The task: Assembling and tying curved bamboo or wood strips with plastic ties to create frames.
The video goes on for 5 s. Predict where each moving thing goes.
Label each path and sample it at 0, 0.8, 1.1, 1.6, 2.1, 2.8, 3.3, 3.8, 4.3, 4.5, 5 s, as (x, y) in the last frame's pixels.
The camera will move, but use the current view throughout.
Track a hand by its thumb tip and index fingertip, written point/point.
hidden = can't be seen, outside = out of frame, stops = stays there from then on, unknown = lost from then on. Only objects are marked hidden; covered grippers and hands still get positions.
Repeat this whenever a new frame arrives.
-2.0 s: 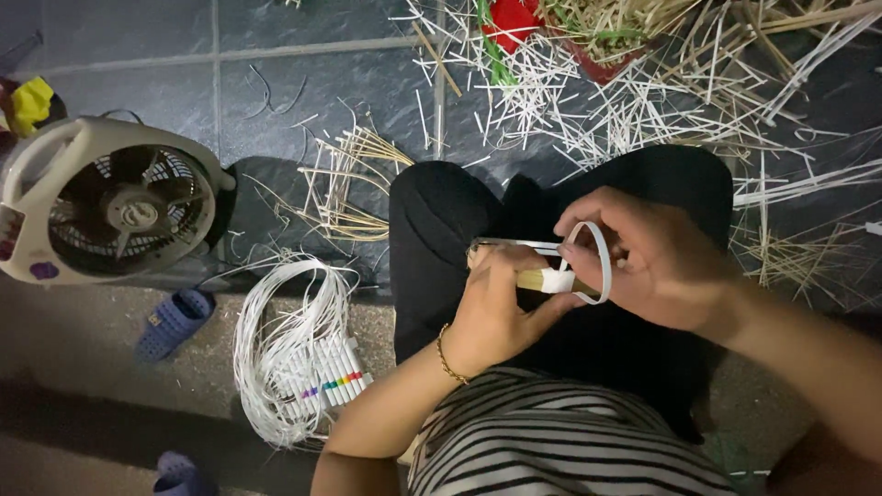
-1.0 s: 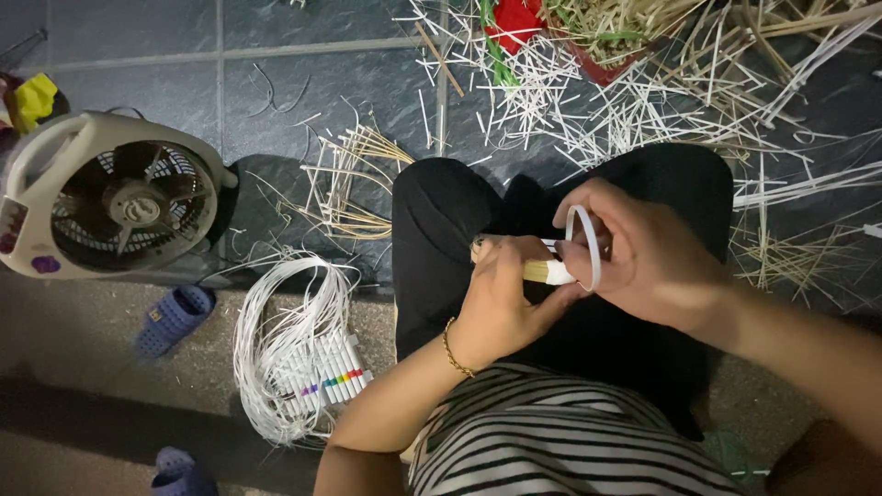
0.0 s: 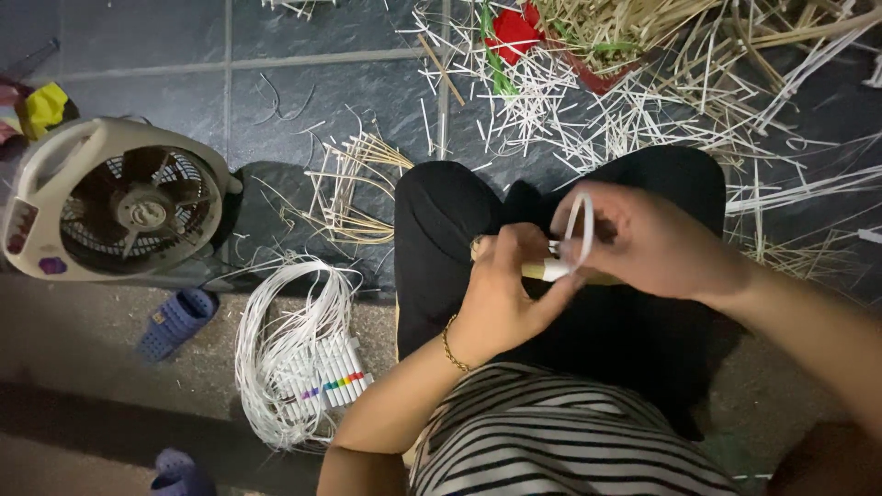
curved bamboo frame with white crossbars: (537, 269) (563, 249) (565, 249) (554, 231) (583, 279) (547, 250) (570, 233) (535, 240) (572, 260) (571, 262) (532, 229)
white plastic binding strip: (582, 237) (589, 339) (571, 363) (675, 199) (607, 267) (586, 165) (495, 182) (502, 207) (512, 230) (513, 231) (504, 228)
left hand: (579, 283)/(540, 238) (543, 241)/(516, 208) (548, 237)/(537, 208) (583, 281)/(559, 253) (551, 289)/(561, 261) (465, 161)/(481, 138) (473, 199)/(483, 196) (485, 221)/(492, 215) (498, 226)/(504, 221) stops
right hand: (560, 258)/(557, 241) (596, 307)/(590, 283) (546, 297)/(549, 277) (624, 216)/(616, 207) (618, 292)/(611, 265) (702, 195)/(713, 152) (503, 199)/(502, 184) (523, 234)/(511, 226) (519, 246)/(522, 237) (517, 245)/(513, 225) (523, 256)/(515, 236)

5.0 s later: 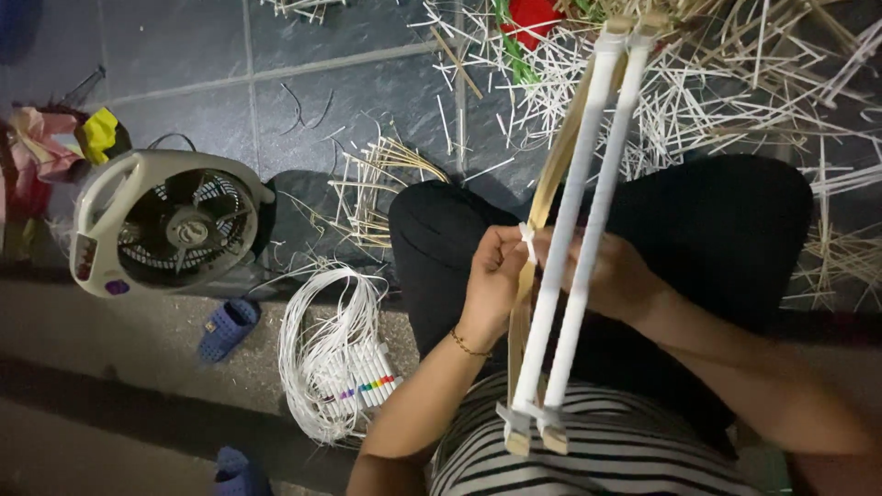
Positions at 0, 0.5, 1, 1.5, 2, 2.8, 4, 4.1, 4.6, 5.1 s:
curved bamboo frame with white crossbars: (558, 241) (542, 238) (561, 249) (542, 235) (579, 242) (550, 261) (622, 291) (621, 291) (629, 291) (597, 237)
white plastic binding strip: (528, 241) (533, 239) (539, 236) (540, 242) (546, 238) hidden (572, 255) (574, 253) (572, 250) (563, 244)
left hand: (524, 241)/(532, 235) (538, 252)/(534, 243) (533, 245)/(540, 241) (532, 248)/(534, 246) (538, 243)/(543, 240) (541, 236)/(557, 237) (550, 242)/(568, 240) stops
right hand: (547, 271)/(538, 251) (552, 261)/(549, 248) (562, 262)/(558, 255) (554, 262)/(550, 247) (567, 239)/(568, 227) (560, 256)/(560, 243) (567, 277)/(571, 269) (568, 275)/(573, 262) (566, 275)/(566, 266) (579, 287)/(563, 248)

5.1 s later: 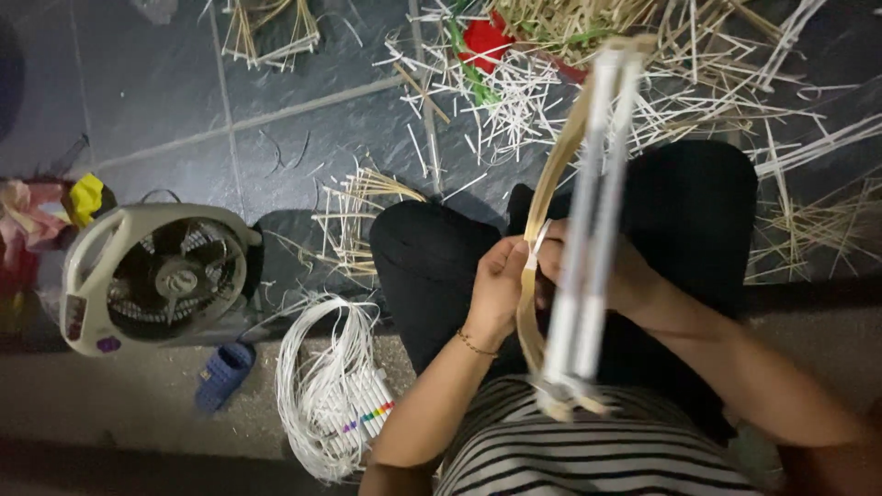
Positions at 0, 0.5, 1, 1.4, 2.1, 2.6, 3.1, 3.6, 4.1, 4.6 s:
curved bamboo frame with white crossbars: (568, 234) (493, 226) (579, 231) (534, 292) (555, 217) (514, 225) (482, 227) (468, 246) (466, 219) (487, 208)
white plastic binding strip: (537, 245) (533, 265) (543, 258) (538, 257) (542, 253) (544, 250) (537, 249) (574, 219) (597, 213) (619, 195)
left hand: (524, 245)/(541, 247) (527, 251)/(540, 264) (537, 245)/(553, 252) (544, 252)/(546, 237) (525, 234)/(544, 242) (525, 245)/(544, 262) (528, 236)/(546, 250) (532, 239)/(557, 247) (556, 246)/(568, 247) (562, 242)/(578, 238)
right hand: (554, 283)/(535, 247) (550, 257)/(542, 243) (554, 250)/(552, 240) (553, 267)/(556, 256) (548, 264)/(543, 254) (552, 276)/(550, 266) (560, 244)/(546, 227) (593, 223)/(594, 212) (727, 251)/(717, 234) (797, 406)/(795, 374)

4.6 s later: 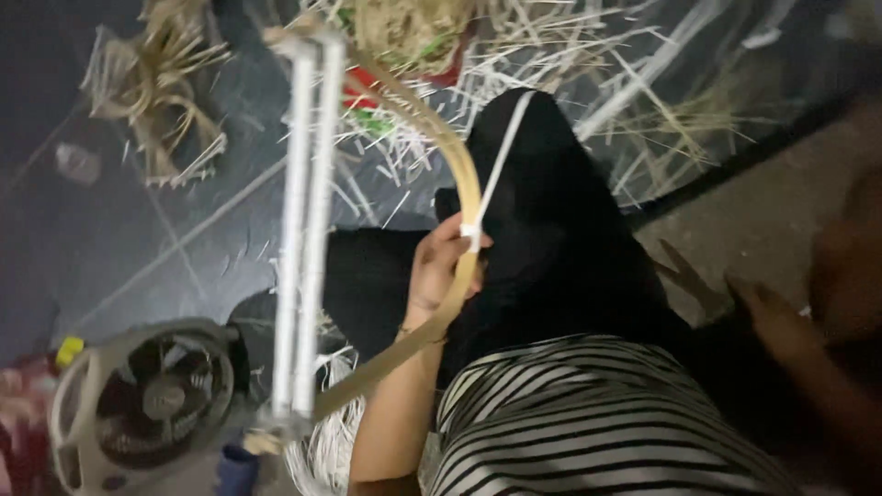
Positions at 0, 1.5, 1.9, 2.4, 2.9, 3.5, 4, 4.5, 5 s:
curved bamboo frame with white crossbars: (386, 234) (368, 180) (341, 158) (377, 217) (366, 205) (320, 174) (447, 208) (421, 210) (418, 223)
white plastic binding strip: (493, 179) (442, 228) (350, 241) (343, 278) (368, 264) (341, 255) (432, 273) (409, 259) (398, 272)
white plastic binding strip: hidden hidden hidden (623, 116) (558, 89) (459, 240) (477, 275) (454, 248) (448, 268)
green-handled scissors: (696, 289) (661, 231) (713, 239) hidden hidden (743, 258) (743, 258) (700, 248) (575, 312)
left hand: (463, 238)/(477, 229) (425, 228)/(428, 204) (336, 234)/(361, 241) (359, 274)/(359, 270) (386, 260)/(383, 246) (373, 239)/(361, 227) (460, 271)/(461, 267) (434, 259)/(437, 262) (424, 276)/(429, 282)
right hand: (763, 300)/(751, 272) (640, 235)/(671, 199) (722, 273)/(721, 269) (597, 122)/(605, 123) (567, 113)/(562, 109) (526, 250)/(529, 252) (615, 260)/(611, 248) (710, 276)/(720, 236) (573, 323)/(562, 262)

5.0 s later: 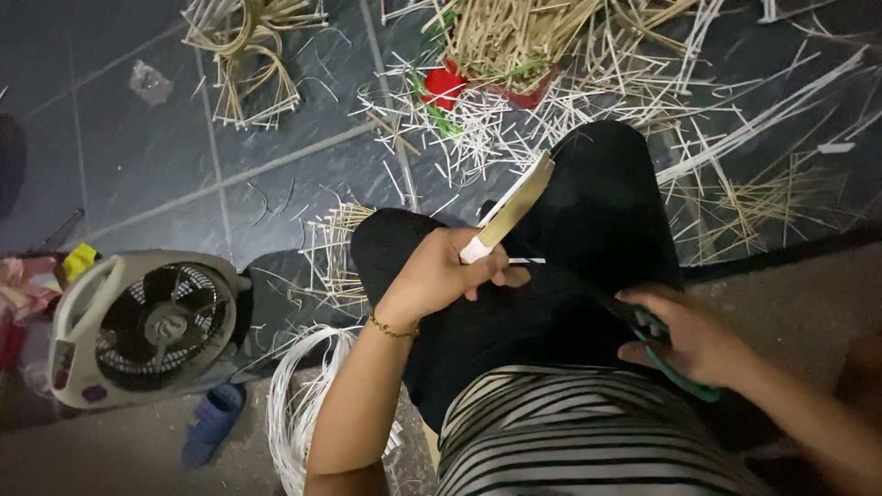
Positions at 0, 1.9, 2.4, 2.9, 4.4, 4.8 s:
curved bamboo frame with white crossbars: (510, 209) (447, 173) (506, 226) (492, 238) (500, 236) (485, 233)
white plastic binding strip: (474, 251) (397, 219) hidden hidden hidden hidden
white plastic binding strip: (525, 260) (559, 196) (548, 148) (514, 185) (457, 204) (473, 236)
left hand: (500, 261)/(501, 269) (421, 223)/(427, 224) (455, 231)/(456, 259) (450, 239)/(453, 259) (474, 257)/(470, 233) (470, 246)/(473, 227)

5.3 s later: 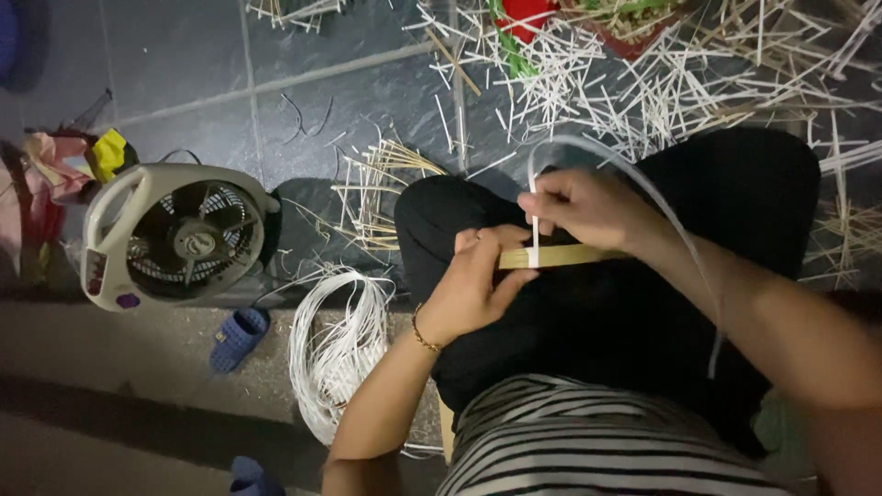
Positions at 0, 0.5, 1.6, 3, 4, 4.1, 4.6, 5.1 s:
curved bamboo frame with white crossbars: (558, 256) (564, 259) (552, 259) (539, 178) (569, 196) (570, 191) (542, 191) (542, 188)
white plastic binding strip: hidden hidden hidden (490, 268) (513, 291) (513, 287) hidden hidden
white plastic binding strip: (606, 154) (525, 218) (539, 219) (554, 220) (665, 190) (671, 190) (642, 219) (645, 203)
left hand: (531, 276)/(527, 247) (524, 277)/(534, 253) (526, 268)/(536, 246) (494, 223)/(510, 218) (520, 240)/(543, 245) stops
right hand: (524, 199)/(537, 220) (612, 190)/(623, 198) (577, 240)/(579, 234) (608, 224)/(602, 229) (572, 223)/(549, 213) (563, 231)/(544, 219) (539, 239)/(535, 217) (537, 238)/(533, 221)

